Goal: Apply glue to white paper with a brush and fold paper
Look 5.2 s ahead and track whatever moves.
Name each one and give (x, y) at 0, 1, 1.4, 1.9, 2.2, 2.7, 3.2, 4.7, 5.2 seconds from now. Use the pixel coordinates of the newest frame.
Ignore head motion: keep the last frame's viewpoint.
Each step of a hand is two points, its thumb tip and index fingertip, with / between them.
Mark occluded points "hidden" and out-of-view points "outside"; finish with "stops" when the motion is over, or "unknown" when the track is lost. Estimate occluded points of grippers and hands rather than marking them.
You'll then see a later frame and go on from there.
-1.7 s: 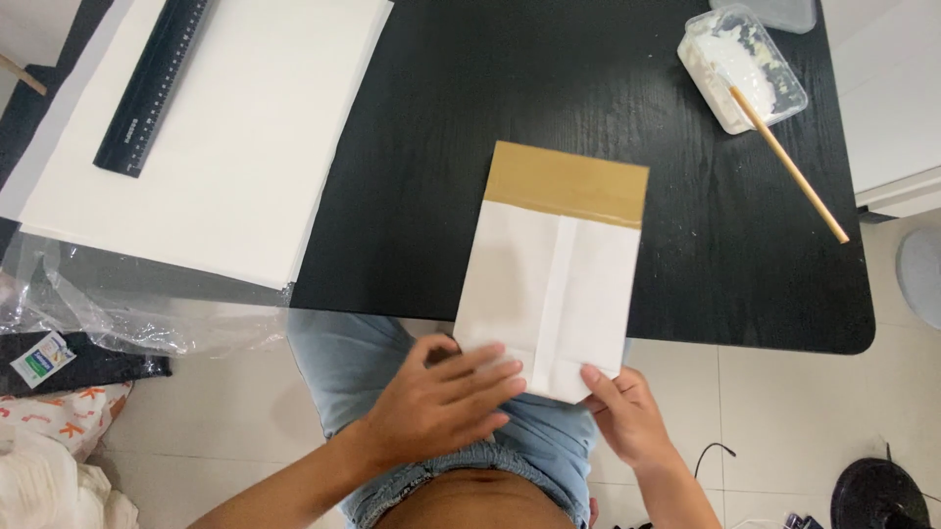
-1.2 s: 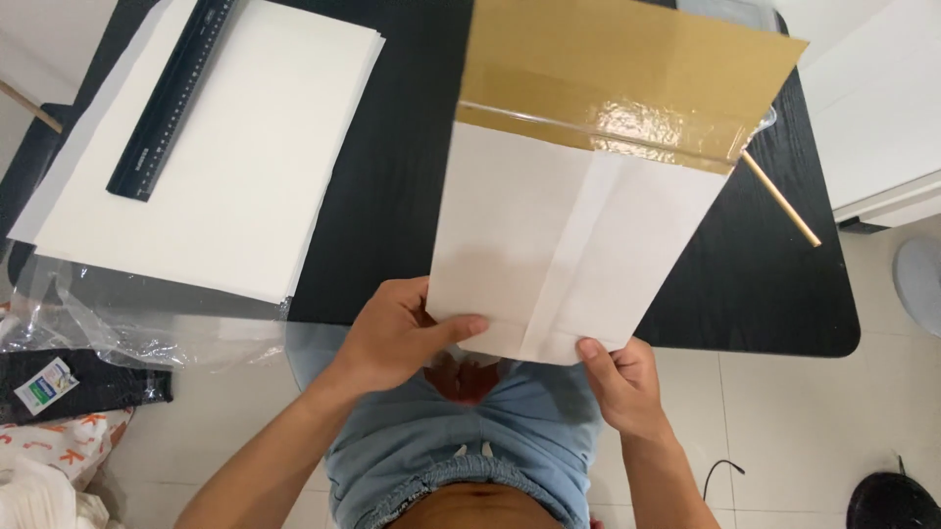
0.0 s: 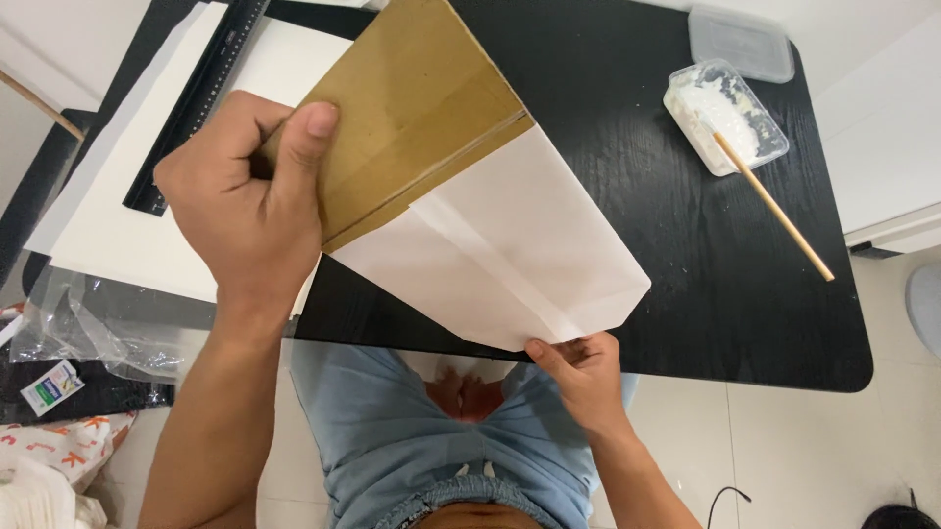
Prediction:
folded white paper envelope: (497, 250) (475, 242) (479, 239) (545, 184) (543, 187) (554, 199) (559, 198) (536, 218) (531, 203)
brown cardboard template: (404, 125) (406, 123) (430, 119) (516, 76) (527, 73) (551, 80) (558, 82) (455, 130) (411, 157)
left hand: (320, 104)/(297, 164) (349, 87)/(315, 154) (394, 75)/(359, 123) (521, 292)/(517, 283) (511, 293)/(507, 282) (507, 296)/(505, 281) (510, 296)/(509, 279) (444, 115)/(413, 130) (408, 132)/(352, 179)
right hand: (529, 342)/(556, 375) (576, 313)/(554, 312) (563, 311)/(549, 300) (599, 283)/(591, 273) (571, 291)/(579, 275) (553, 298)/(570, 276) (556, 298)/(570, 277) (621, 267)/(610, 261) (606, 258)/(604, 260)

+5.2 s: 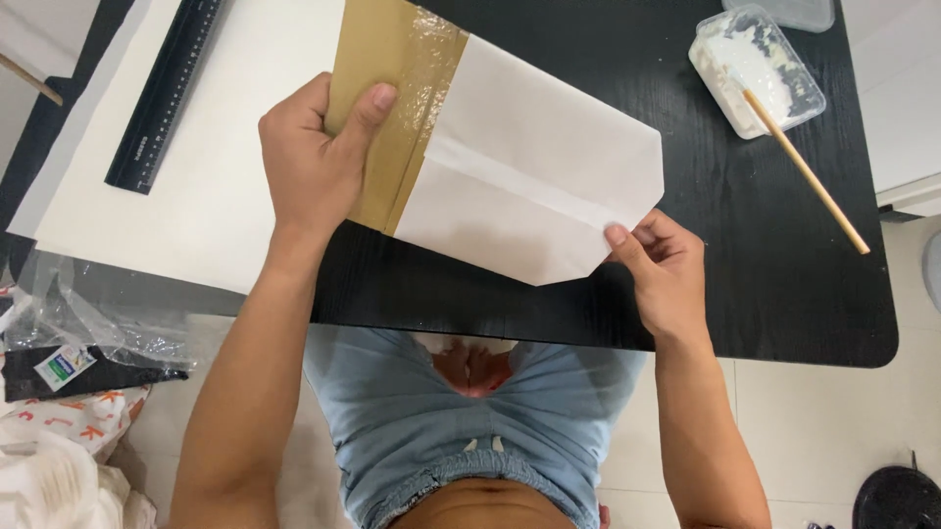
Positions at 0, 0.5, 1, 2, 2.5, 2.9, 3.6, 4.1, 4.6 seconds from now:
folded white paper envelope: (529, 169) (510, 187) (513, 197) (669, 169) (515, 273) (508, 249) (522, 198) (464, 248) (517, 102)
brown cardboard template: (394, 118) (383, 125) (361, 118) (466, 186) (481, 206) stops
left hand: (389, 88)/(330, 144) (369, 110)/(307, 162) (348, 119)/(265, 165) (397, 141)/(387, 109) (570, 186)/(564, 181) (513, 150)/(511, 158) (467, 174)/(453, 80) (507, 145)/(491, 153) (370, 69)/(374, 88)
right hand: (610, 228)/(609, 230) (593, 251)/(599, 268) (594, 269)/(644, 300) (748, 237)/(749, 212) (599, 224)/(591, 174) (602, 206)/(605, 190) (608, 183)/(615, 205) (561, 234)/(561, 227) (536, 230)/(501, 233)

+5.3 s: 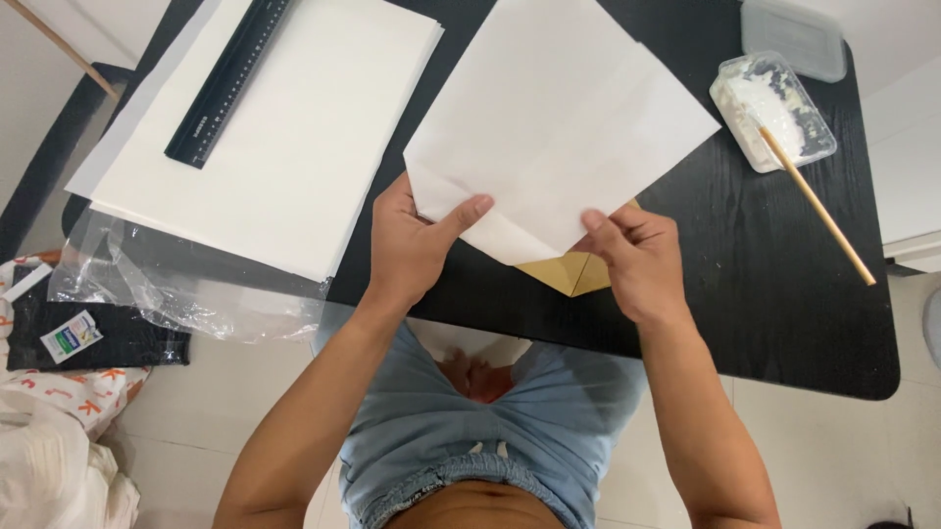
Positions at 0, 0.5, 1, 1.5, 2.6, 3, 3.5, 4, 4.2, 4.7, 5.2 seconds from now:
folded white paper envelope: (551, 125) (542, 153) (482, 105) outside outside outside outside stops
black ruler: (235, 63) (235, 63) (235, 63) (235, 63) outside outside outside outside stops
left hand: (507, 191)/(471, 191) (488, 242)/(472, 227) (419, 139)/(414, 115) (300, 32)/outside (282, 8)/outside (290, 24)/(270, 7) (296, 41)/outside (331, 46)/(324, 44) (326, 41)/(323, 45) outside outside
right hand: (590, 219)/(583, 215) (663, 179)/(653, 175) (565, 194)/(581, 150) outside outside outside outside outside outside (498, 7)/(501, 0) (506, 6)/outside

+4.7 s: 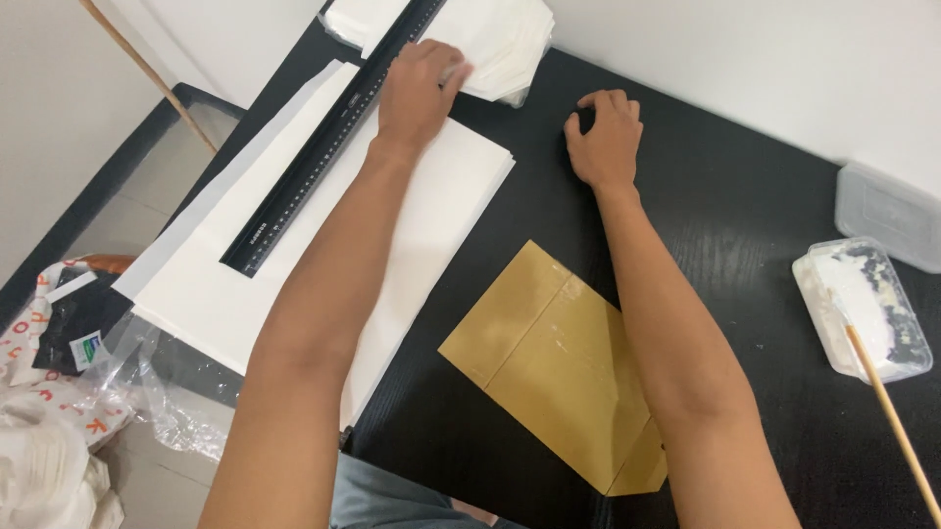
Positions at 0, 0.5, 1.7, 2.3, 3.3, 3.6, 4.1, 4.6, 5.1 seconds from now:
black ruler: (343, 121) (343, 121) (343, 121) (343, 121) (343, 121) (343, 121) (343, 121) (352, 93) (327, 112)
left hand: (464, 63)/(459, 58) (435, 67)/(459, 67) (494, 88)/(479, 59) (464, 70)/(486, 66) unknown
right hand: (575, 112)/(579, 105) (583, 112)/(580, 102) (581, 114)/(577, 111) (587, 111)/(577, 109) (585, 110)/(578, 109) (585, 111)/(579, 110) (586, 111)/(580, 115) (481, 141)/(506, 138) (497, 122)/(510, 111)

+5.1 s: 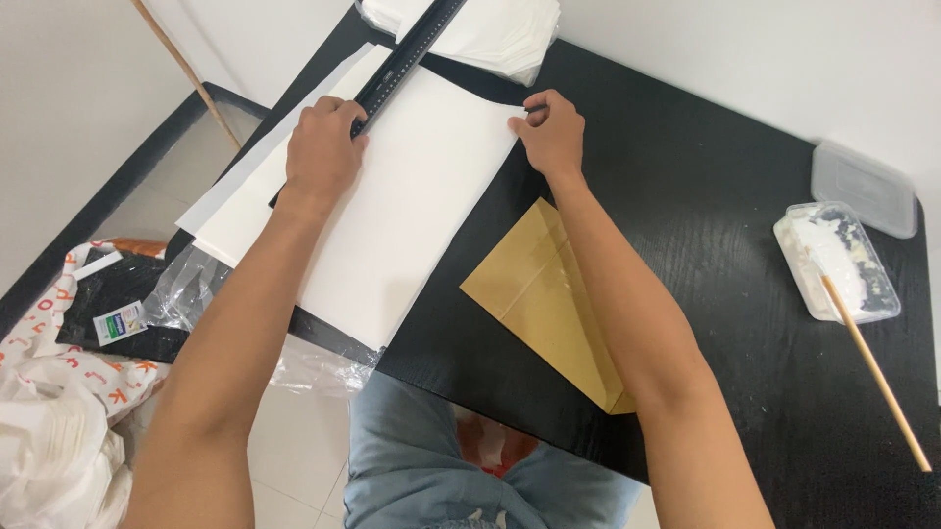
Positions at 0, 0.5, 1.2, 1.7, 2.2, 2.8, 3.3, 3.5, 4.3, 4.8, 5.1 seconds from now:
brown cardboard template: (551, 301) (551, 301) (551, 301) (551, 301) (551, 301) (738, 411) (716, 318) (668, 275) (660, 271) stops
black ruler: (370, 97) (370, 97) (380, 96) (382, 94) (370, 116) stops
single white paper sheet: (404, 198) (405, 196) (450, 212) (530, 248) (590, 246) (586, 252) (601, 280) (619, 289) stops
stack of white paper on plastic wrap: (353, 203) (353, 203) (353, 203) (353, 203) (353, 203) (353, 203) (353, 203) (353, 203) (353, 203) (378, 178) (374, 179)
left hand: (361, 140)/(361, 120) (359, 138)/(361, 121) (359, 129)/(361, 115) (364, 126)/(365, 114) (548, 262)/(557, 251) (566, 269)/(578, 251) (587, 302)/(596, 274) (587, 286)/(586, 273) (344, 286)/(366, 255) (338, 291)/(343, 271) (343, 292)/(350, 254)
right hand: (511, 119)/(523, 109) (519, 103)/(527, 115) (600, 187)/(595, 204) (667, 230)/(658, 241) (719, 265)/(724, 267) (714, 334)/(757, 320) (794, 242)/(796, 236) (739, 240)/(777, 214) (719, 259)/(726, 230) (711, 263)/(717, 235) (709, 265)/(713, 238)

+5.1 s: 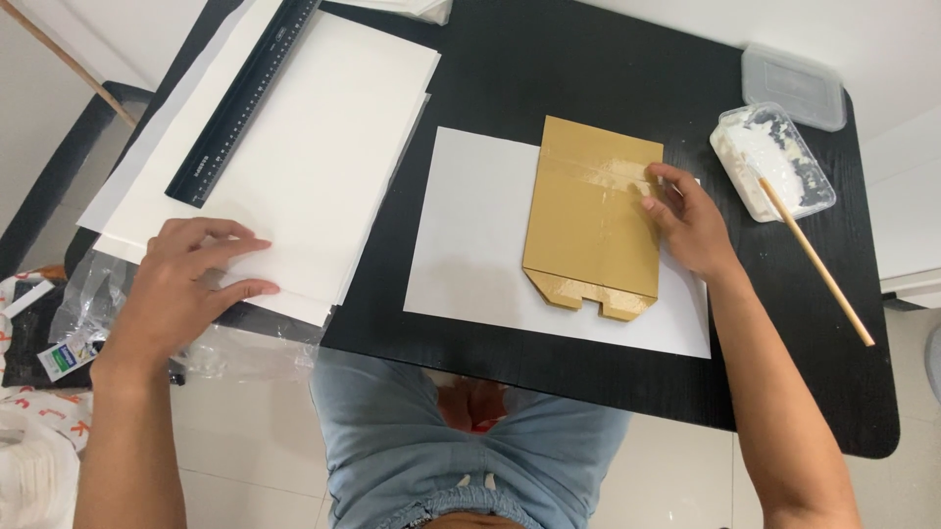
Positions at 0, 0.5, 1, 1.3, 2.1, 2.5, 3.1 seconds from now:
brown cardboard template: (594, 216) (594, 216) (594, 216) (594, 216) (594, 216) (594, 216) (576, 209)
stack of white paper on plastic wrap: (268, 162) (270, 147) (271, 149) (269, 144) (265, 133) stops
left hand: (268, 291)/(267, 249) (280, 260)/(270, 228) (272, 296)/(262, 251) (268, 280)/(250, 242) (277, 274)/(252, 232) (422, 249)/(418, 228) (508, 202)/(506, 195)
right hand: (647, 199)/(650, 171) (641, 198)/(646, 170) (636, 206)/(643, 172) (635, 208)/(644, 172) (636, 206)/(647, 174) (664, 210)/(661, 182) (647, 212)/(653, 210)

